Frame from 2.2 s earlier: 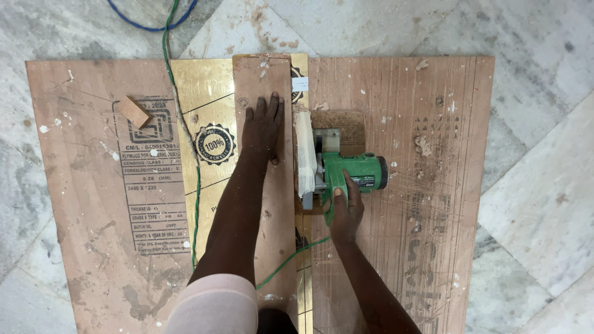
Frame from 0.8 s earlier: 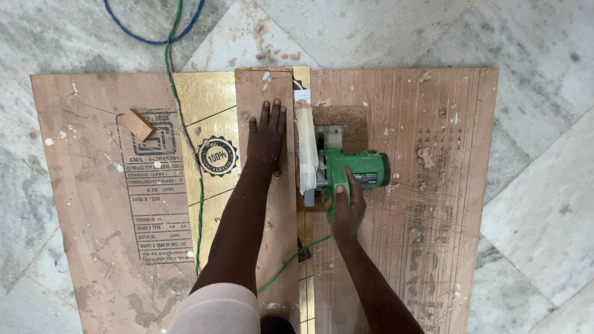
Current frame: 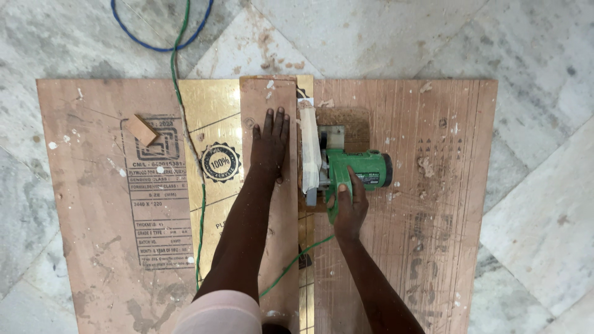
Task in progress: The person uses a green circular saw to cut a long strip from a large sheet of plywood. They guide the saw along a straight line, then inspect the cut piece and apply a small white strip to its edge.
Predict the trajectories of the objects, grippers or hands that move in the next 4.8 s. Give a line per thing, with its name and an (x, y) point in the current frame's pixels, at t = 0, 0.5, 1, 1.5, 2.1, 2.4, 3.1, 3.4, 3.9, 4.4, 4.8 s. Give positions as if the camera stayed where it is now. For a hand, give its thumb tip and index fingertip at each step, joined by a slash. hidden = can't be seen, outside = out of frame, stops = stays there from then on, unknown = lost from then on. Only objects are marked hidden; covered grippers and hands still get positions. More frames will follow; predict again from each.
green circular saw: (343, 164) (344, 160) (342, 155) (342, 149) (341, 142) (342, 139) (335, 140) (332, 139) (328, 135) (326, 131) (325, 125)
left hand: (278, 179)/(285, 115) (278, 179)/(285, 115) (278, 178)/(284, 114) (277, 178)/(285, 115) (278, 178)/(284, 114) (277, 177)/(284, 114) (282, 139)/(287, 113) (284, 136)/(289, 112) stops
right hand: (343, 185)/(346, 167) (342, 179)/(346, 162) (342, 174)/(346, 157) (342, 166)/(346, 150) (344, 158)/(347, 142) (343, 155)/(345, 139) (336, 150)/(343, 133) (335, 146)/(342, 129) (335, 140)/(340, 123) (337, 134)/(340, 117) (337, 128)/(339, 112)

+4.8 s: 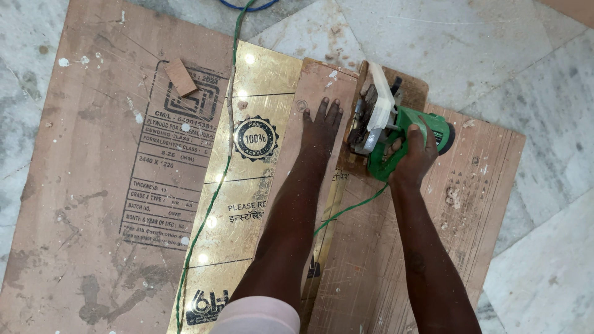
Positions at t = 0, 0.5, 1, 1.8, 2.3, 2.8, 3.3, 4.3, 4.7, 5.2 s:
green circular saw: (397, 122) (399, 118) (400, 113) (401, 105) (401, 100) (400, 94) (401, 90) (401, 83) (402, 78) (406, 71)
right hand: (413, 127)/(414, 113) (415, 121)/(416, 107) (416, 116)/(415, 103) (419, 107)/(417, 95) (421, 101)/(415, 94) (422, 94)/(414, 92) (424, 91)/(415, 88) (427, 82)/(419, 78) (428, 76)/(418, 74) (430, 72)/(430, 58)

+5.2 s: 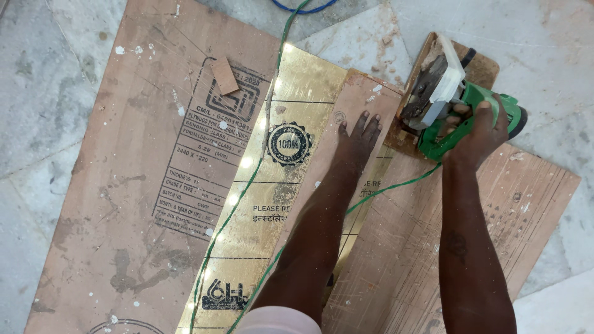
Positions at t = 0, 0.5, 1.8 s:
green circular saw: (459, 98) (502, 75) outside
left hand: (360, 154)/(380, 124) (362, 145)/(378, 125) outside
right hand: (486, 104)/(489, 87) (557, 70)/outside outside

